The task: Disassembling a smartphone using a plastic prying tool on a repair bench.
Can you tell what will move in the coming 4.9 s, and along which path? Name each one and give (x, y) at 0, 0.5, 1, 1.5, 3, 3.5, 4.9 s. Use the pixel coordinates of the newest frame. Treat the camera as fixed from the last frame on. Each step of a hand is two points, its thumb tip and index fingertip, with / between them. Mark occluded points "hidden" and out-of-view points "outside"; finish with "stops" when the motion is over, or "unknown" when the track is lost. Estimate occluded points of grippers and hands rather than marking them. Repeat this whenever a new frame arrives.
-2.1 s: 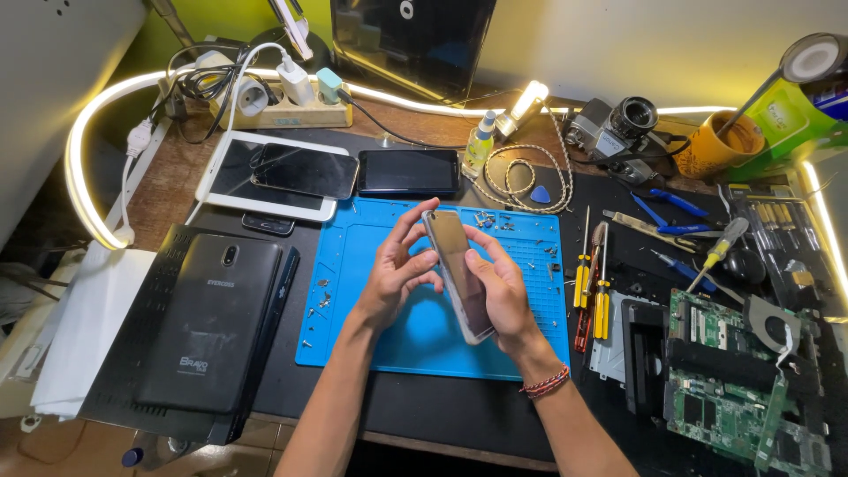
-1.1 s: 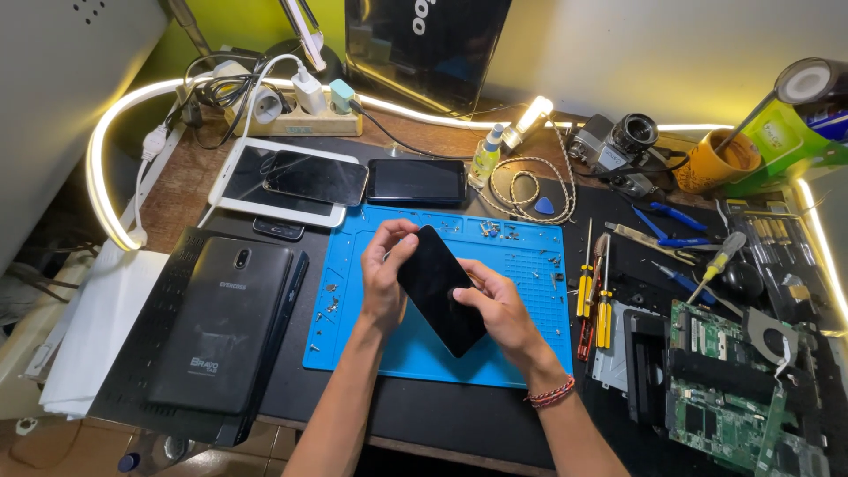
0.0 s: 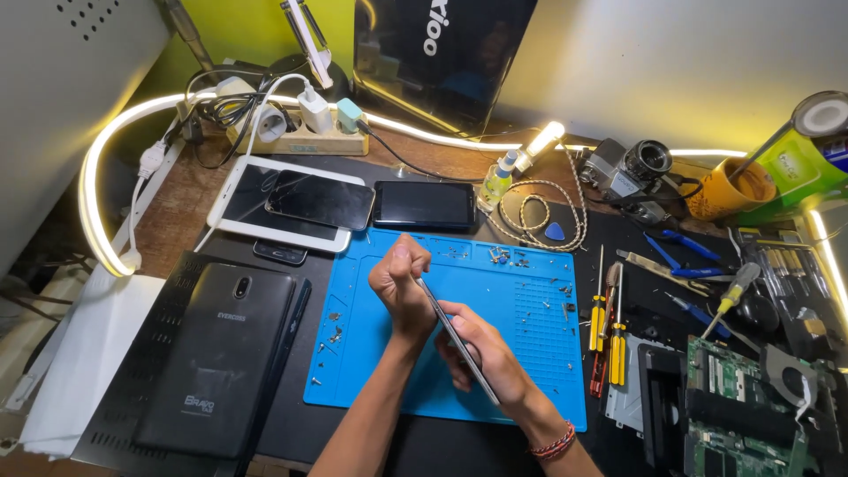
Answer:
black smartphone with silver edge: (458, 341) (460, 338) (461, 339) (459, 338) (484, 309) (491, 307) (465, 295)
blue plastic prying pick: (554, 232) (554, 232) (554, 232) (554, 232) (554, 232) (554, 232) (500, 278)
left hand: (402, 250)/(421, 281) (403, 246)/(421, 280) (407, 248)/(422, 282) (410, 248)/(427, 278) (491, 286)/(489, 241) (478, 256)/(486, 253) (460, 239)/(464, 247)
right hand: (454, 318)/(427, 307) (458, 316)/(426, 311) (458, 315)/(427, 314) (456, 316)/(426, 311) (493, 298)/(489, 277) (548, 262)/(537, 264) (496, 281)/(497, 265)

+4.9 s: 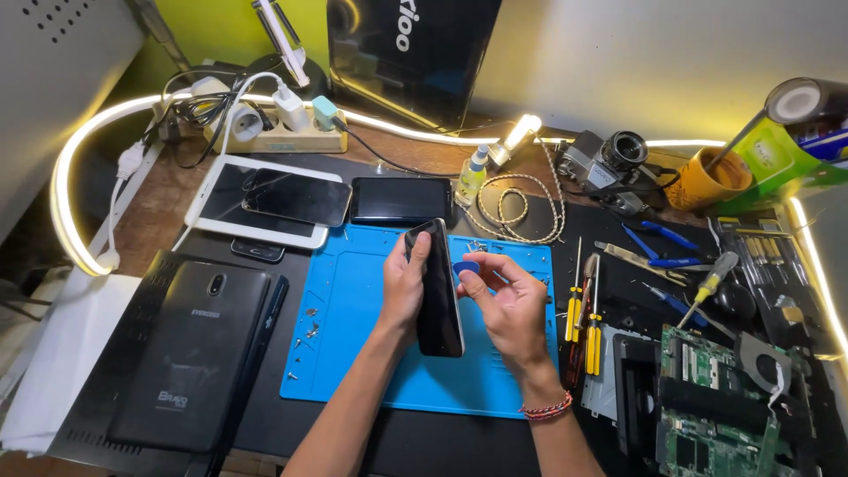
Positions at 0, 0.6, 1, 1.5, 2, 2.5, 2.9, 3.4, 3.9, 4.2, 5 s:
black smartphone with silver edge: (436, 288) (432, 285) (431, 283) (428, 284) (429, 285) (428, 285) (424, 285) (424, 285) (423, 285) (424, 286) (414, 276)
left hand: (429, 232)/(435, 240) (440, 233)/(418, 240) (448, 241)/(420, 240) (440, 240)/(414, 241) (445, 246)/(415, 245) (441, 240)/(416, 244) (437, 239)/(414, 242) (438, 241)/(413, 242) (436, 241)/(411, 242) (439, 246)/(411, 247) (400, 225)/(395, 241)

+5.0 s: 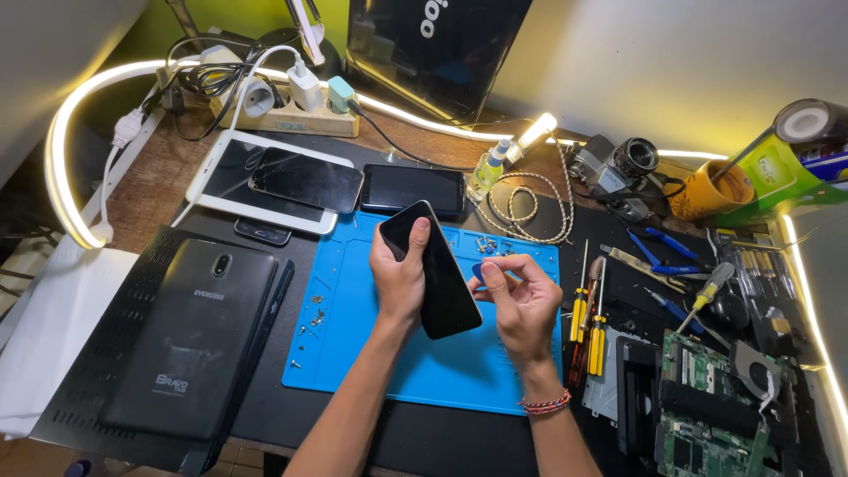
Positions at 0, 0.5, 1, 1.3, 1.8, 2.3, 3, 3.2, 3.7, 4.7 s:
black smartphone with silver edge: (432, 269) (432, 269) (426, 263) (434, 273) (442, 290) (440, 290) (439, 291) (439, 291) (439, 291) (415, 261)
blue plastic prying pick: (481, 272) (480, 278) (426, 372) stops
left hand: (422, 216)/(413, 233) (426, 214)/(420, 235) (418, 223)/(404, 213) (434, 236)/(419, 216) (458, 254)/(456, 238) (456, 255)/(455, 238) (454, 255)/(451, 235) (454, 253)/(449, 234) (452, 251)/(448, 233) (426, 230)/(394, 204)
right hand: (486, 265)/(480, 264) (482, 270)/(476, 257) (451, 307)/(461, 285) (447, 309)/(457, 323) (442, 334)/(457, 338) (439, 336)/(453, 337) (448, 328)/(460, 342) (451, 324)/(462, 342) (456, 321)/(465, 342) (424, 383)/(440, 359)

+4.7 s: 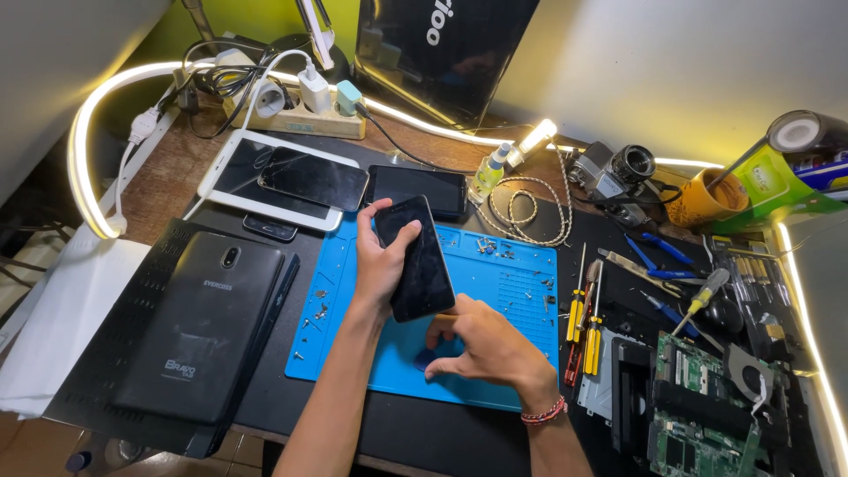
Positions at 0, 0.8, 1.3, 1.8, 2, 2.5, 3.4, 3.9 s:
black smartphone with silver edge: (415, 258) (414, 255) (415, 255) (418, 257) (417, 257) (426, 263) (455, 292) (455, 291)
blue plastic prying pick: (425, 359) (437, 345) (474, 276) (469, 275) (468, 276) (467, 267) (504, 260) (506, 260)
left hand: (426, 228)/(396, 203) (423, 226)/(390, 202) (426, 223)/(389, 197) (425, 225)/(390, 199) (422, 222)/(387, 199) (431, 231)/(397, 207) (477, 262)/(462, 245) (485, 265)/(464, 248)
right hand: (421, 376)/(437, 353) (430, 352)/(435, 334) (467, 279)/(472, 262) (467, 276)/(471, 265) (465, 277)/(469, 265) (461, 267)/(469, 261) (492, 255)/(499, 253) (494, 255)/(503, 251)

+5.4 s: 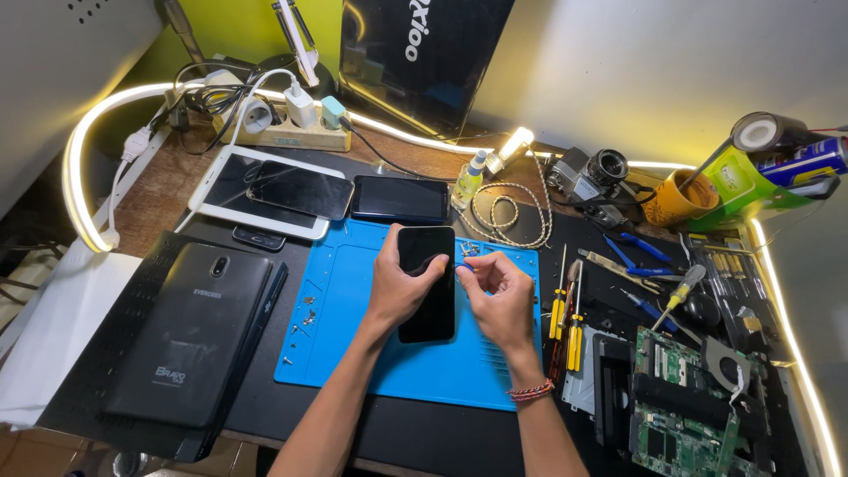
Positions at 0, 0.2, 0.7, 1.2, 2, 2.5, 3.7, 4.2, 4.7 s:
black smartphone with silver edge: (427, 284) (426, 285) (416, 274) (417, 276) (413, 268) (396, 260) (398, 261) (400, 263) (382, 255)
blue plastic prying pick: (464, 269) (464, 275) (456, 276) (453, 279) (449, 274) (438, 283) (443, 285) (442, 298) (436, 286)
left hand: (449, 255)/(427, 242) (453, 252)/(432, 242) (432, 237)/(413, 237) (440, 247)/(416, 237) (447, 253)/(383, 214) (425, 239)/(366, 213) (426, 241)/(365, 213) (427, 249)/(373, 211) (384, 226)/(337, 216)
right hand: (457, 270)/(462, 261) (459, 272)/(462, 265) (451, 274)/(455, 267) (448, 280)/(451, 270) (447, 274)/(451, 263) (435, 284)/(434, 274) (439, 285)/(436, 276) (441, 291)/(438, 283) (431, 290)/(433, 280)

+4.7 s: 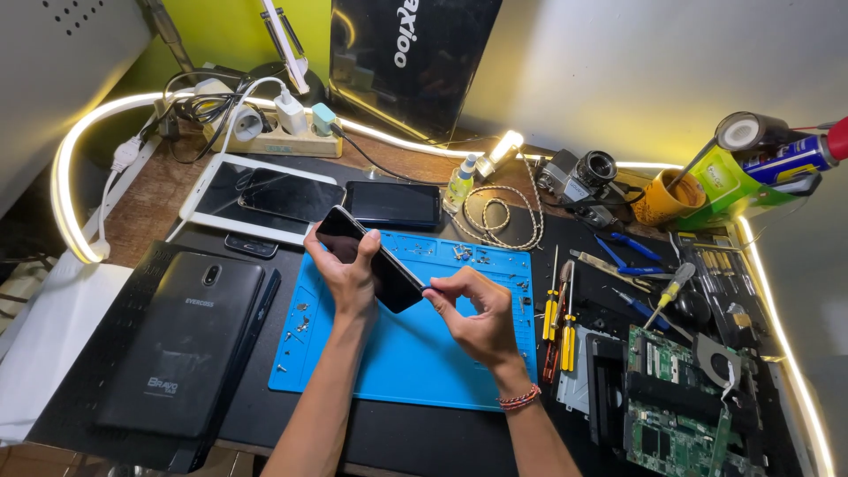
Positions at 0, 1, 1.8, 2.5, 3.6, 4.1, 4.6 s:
black smartphone with silver edge: (374, 260) (387, 241) (387, 242) (388, 246) (392, 247) (389, 243) (384, 242)
blue plastic prying pick: (428, 290) hidden hidden (435, 276) (435, 284) (438, 276) (441, 275)
left hand: (375, 231)/(329, 223) (408, 242)/(364, 219) (402, 245)/(371, 219) (389, 240)/(377, 221) (393, 246)/(390, 220) (403, 251)/(377, 216) (393, 248)/(376, 213)
right hand: (423, 293)/(425, 284) (433, 281)/(431, 280) (433, 284)/(433, 288) (427, 281)/(444, 277) (428, 286)/(432, 293) (437, 281)/(444, 286) (443, 277)/(450, 279)

